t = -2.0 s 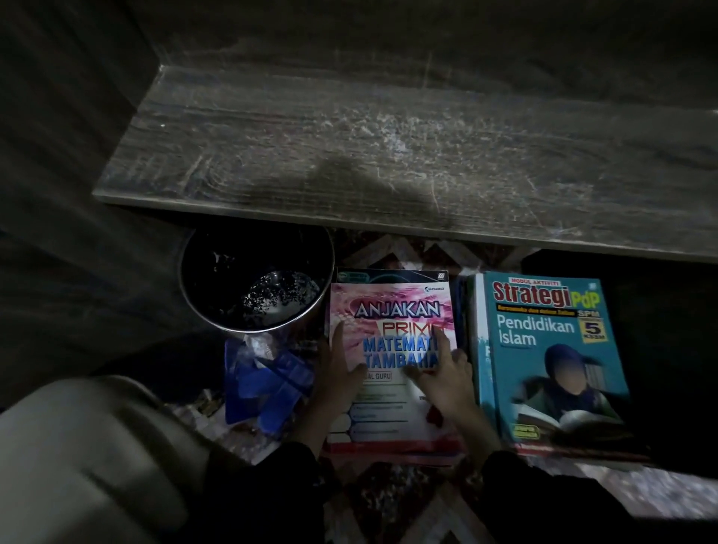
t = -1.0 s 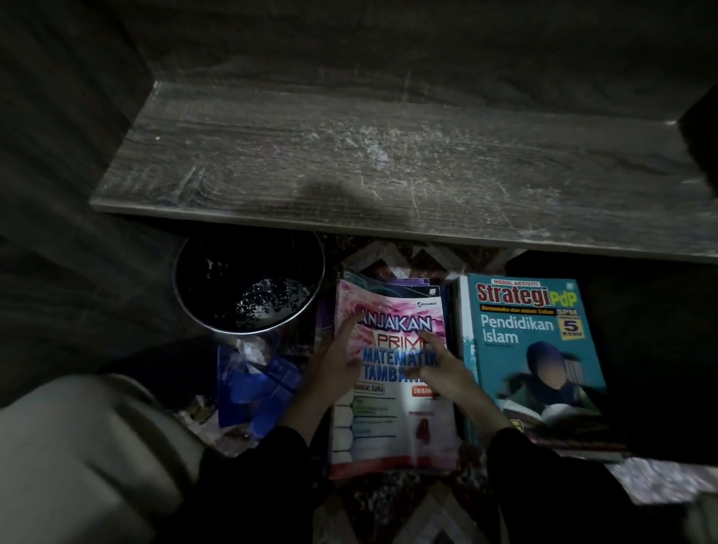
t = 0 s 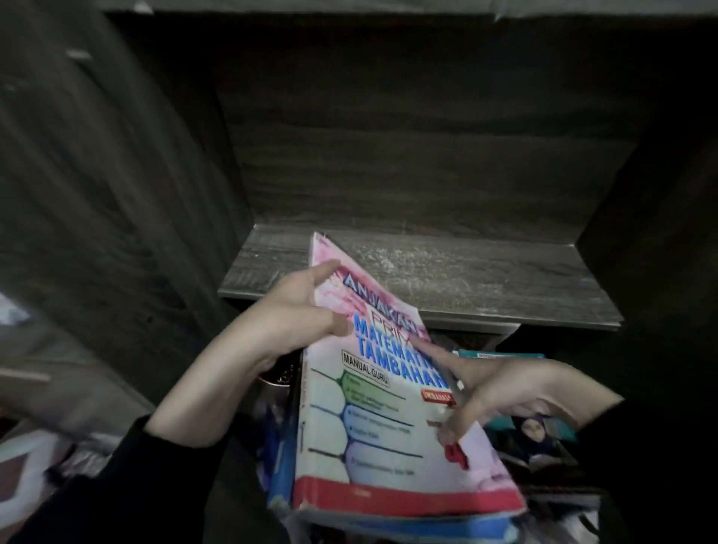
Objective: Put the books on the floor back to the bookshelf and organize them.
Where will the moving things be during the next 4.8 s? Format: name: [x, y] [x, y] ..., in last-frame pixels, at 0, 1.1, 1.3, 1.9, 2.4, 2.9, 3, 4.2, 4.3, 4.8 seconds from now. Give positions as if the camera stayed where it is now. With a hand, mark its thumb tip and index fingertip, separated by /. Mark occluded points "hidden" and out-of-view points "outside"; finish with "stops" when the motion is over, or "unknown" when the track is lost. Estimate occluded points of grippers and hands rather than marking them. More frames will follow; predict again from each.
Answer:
pink Anjakan Prima textbook bundle: [387, 398] [254, 180] [237, 185] [229, 191] [237, 226] stops
purple Buku Nota notebook bundle: [397, 370] [397, 370] [397, 370] [397, 370] [397, 370] [387, 435] [388, 436] [394, 450] [395, 448] [393, 431]
left hand: [353, 330]/[343, 259] [229, 209]/[208, 172] [216, 225]/[189, 179] [249, 273]/[212, 230] [371, 340]/[373, 326] [380, 422]/[350, 384] [376, 419]/[342, 381] [376, 424]/[344, 413] [374, 421]/[344, 396] [368, 398]/[365, 377]
right hand: [446, 446]/[401, 342] [276, 202]/[268, 124] [260, 212]/[257, 144] [267, 251]/[258, 192] [396, 331]/[383, 329] [401, 440]/[436, 403] [401, 439]/[436, 401] [417, 439]/[432, 393] [419, 435]/[433, 392] [410, 416]/[427, 389]

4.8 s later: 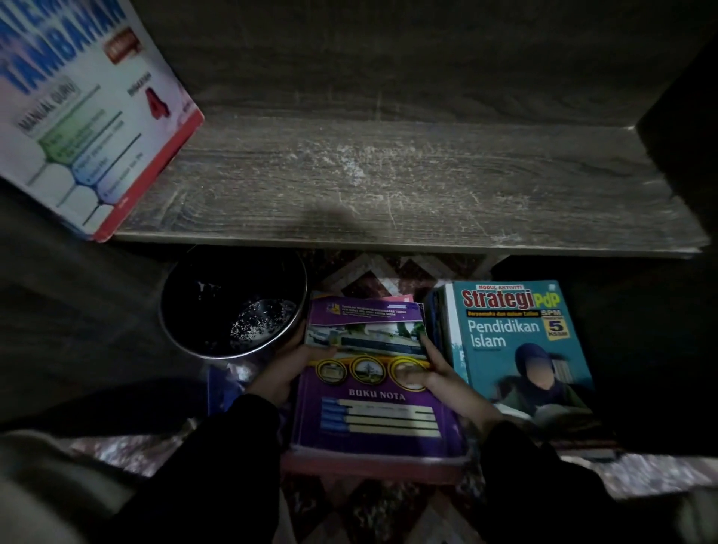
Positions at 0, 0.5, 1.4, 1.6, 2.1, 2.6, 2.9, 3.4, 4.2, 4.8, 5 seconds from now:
purple Buku Nota notebook bundle: [372, 381] [424, 414] outside [103, 11] [115, 37] [135, 43] [106, 31] [246, 131] stops
teal Strategi Pendidikan Islam book bundle: [522, 361] [522, 361] [522, 361] [522, 361] hidden hidden hidden [523, 365] [497, 361] [485, 362] [478, 362]
left hand: [338, 356]/[334, 327] [366, 373]/[349, 334] [9, 28]/outside [52, 53]/outside [86, 92]/outside [129, 161]/outside [155, 196]/[26, 117] [467, 368]/[444, 331] [467, 361]/[437, 329] [459, 363]/[421, 328] [440, 365]/[403, 324]
right hand: [393, 376]/[413, 334] [465, 452]/[447, 412] [197, 81]/outside [189, 66]/outside [193, 93]/outside [190, 118]/[207, 7] [249, 148]/[252, 66] [540, 368]/[587, 343] [516, 350]/[576, 320] [516, 342]/[567, 324] [502, 352]/[543, 321]

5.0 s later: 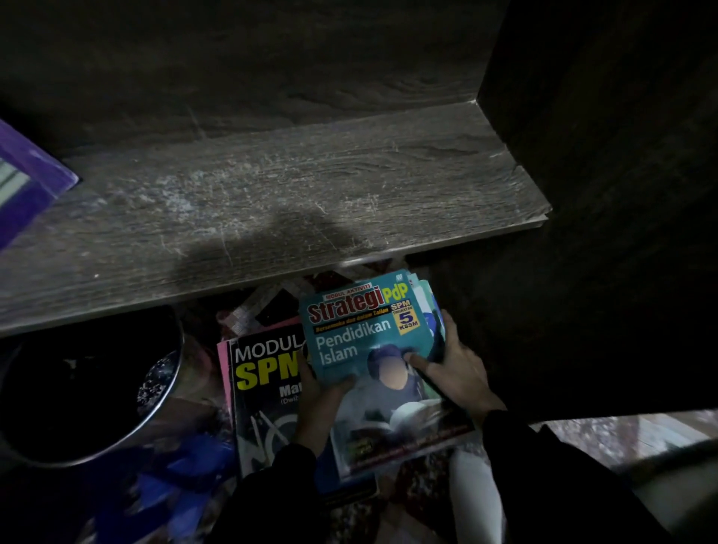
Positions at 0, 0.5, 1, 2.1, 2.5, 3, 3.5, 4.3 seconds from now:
teal Strategi Pendidikan Islam book bundle: [381, 372] [383, 369] [371, 383] [360, 418] [276, 433] outside [5, 118] [8, 109]
left hand: [354, 381]/[312, 345] [359, 370]/[320, 343] [341, 378]/[339, 364] [310, 448]/[272, 362] outside unknown
right hand: [409, 352]/[445, 308] [402, 361]/[438, 310] [394, 351]/[433, 318] [381, 435]/[383, 331] outside/[211, 338] outside outside [70, 199]/[11, 123]

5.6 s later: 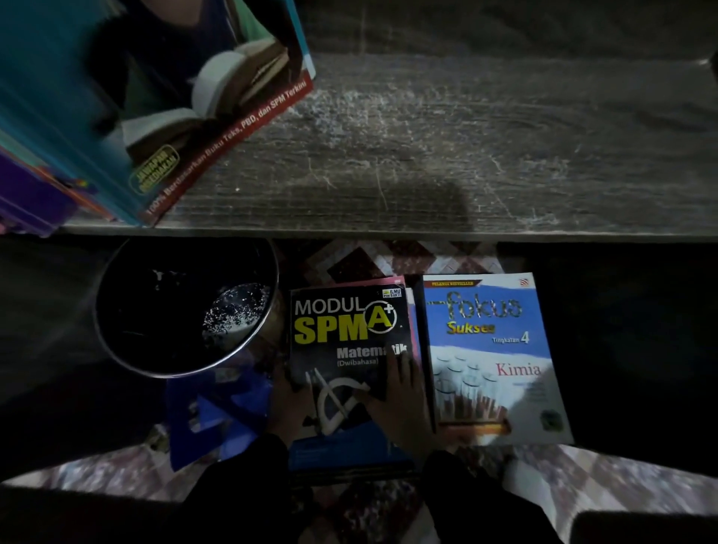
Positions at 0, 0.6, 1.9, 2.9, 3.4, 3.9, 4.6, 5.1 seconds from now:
black Modul SPM Matematik book bundle: [350, 376] [363, 379] [385, 378] hidden outside outside outside [381, 92]
left hand: [315, 381]/[294, 359] [314, 387]/[311, 364] [350, 368]/[332, 335] unknown
right hand: [341, 388]/[393, 342] [401, 354]/[421, 335] [403, 364]/[415, 335] unknown

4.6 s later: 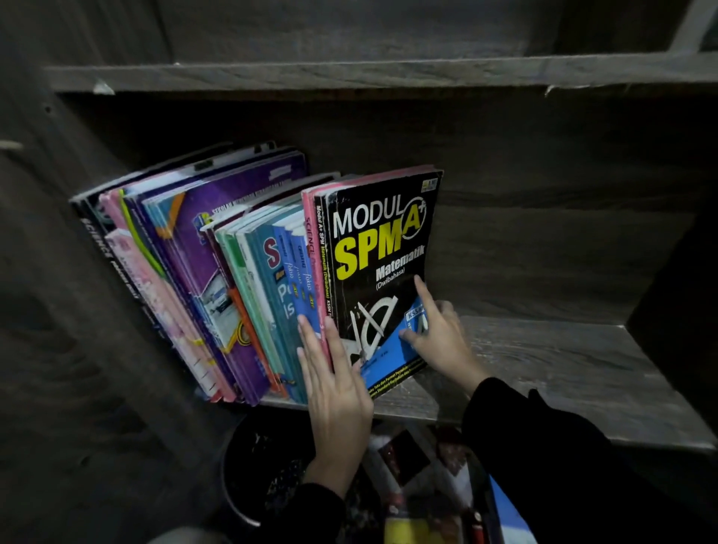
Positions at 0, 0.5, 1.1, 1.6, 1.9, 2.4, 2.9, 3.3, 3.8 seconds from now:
black Modul SPM Matematik book bundle: [370, 280] [433, 350] stops
blue and white Fokus Kimia book bundle: [508, 516] [508, 516] outside outside outside outside outside outside [519, 479]
left hand: [353, 360]/[320, 315] [460, 432]/[469, 391] outside/[500, 497] [542, 536]/[534, 521] [543, 537]/[503, 511] [464, 528]/[451, 523] [466, 525]/[454, 511] [476, 523]/[449, 475] [506, 498]/[453, 402]
right hand: [399, 327]/[419, 271] [497, 388]/[473, 380] outside/[599, 525] outside/[593, 522] outside/[598, 529] outside/[550, 535] outside/[531, 518] outside/[534, 497] outside/[646, 403]

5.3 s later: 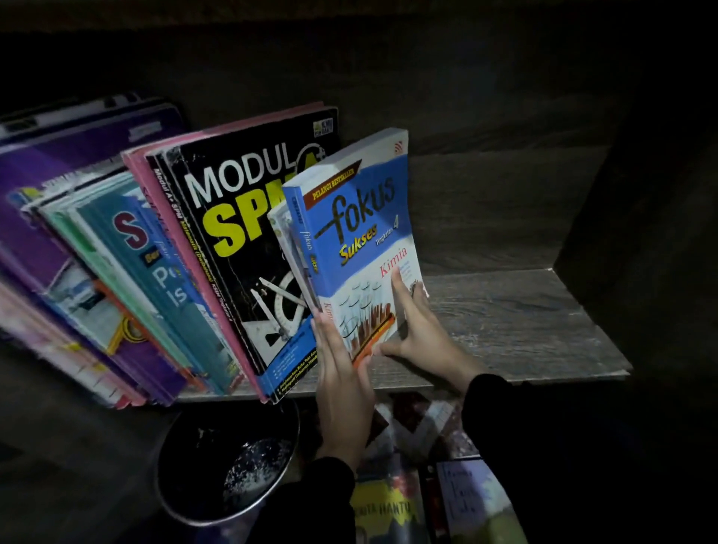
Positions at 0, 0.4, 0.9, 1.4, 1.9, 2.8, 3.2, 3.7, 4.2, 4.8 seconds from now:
yellow Cerita Hantu book bundle: [387, 507] [387, 507] [387, 507] [384, 523] [387, 518] outside [448, 305] [419, 249] [401, 259] [384, 251]
left hand: [371, 350]/[320, 312] [361, 355]/[321, 309] [380, 500]/[367, 467] [383, 539]/[352, 495] [376, 528]/[371, 521] [409, 517]/[410, 468] [417, 345]/[445, 274] [412, 287]/[412, 231] [391, 342]/[399, 278] [451, 467]/[446, 445]
right hand: [368, 347]/[398, 263] [384, 335]/[404, 269] [416, 504]/[413, 488] [386, 534]/[403, 515] [388, 538]/[411, 491] outside/[427, 464] [480, 341]/[484, 215] [441, 265]/[457, 179] [440, 303]/[444, 235] [528, 469]/[530, 448]

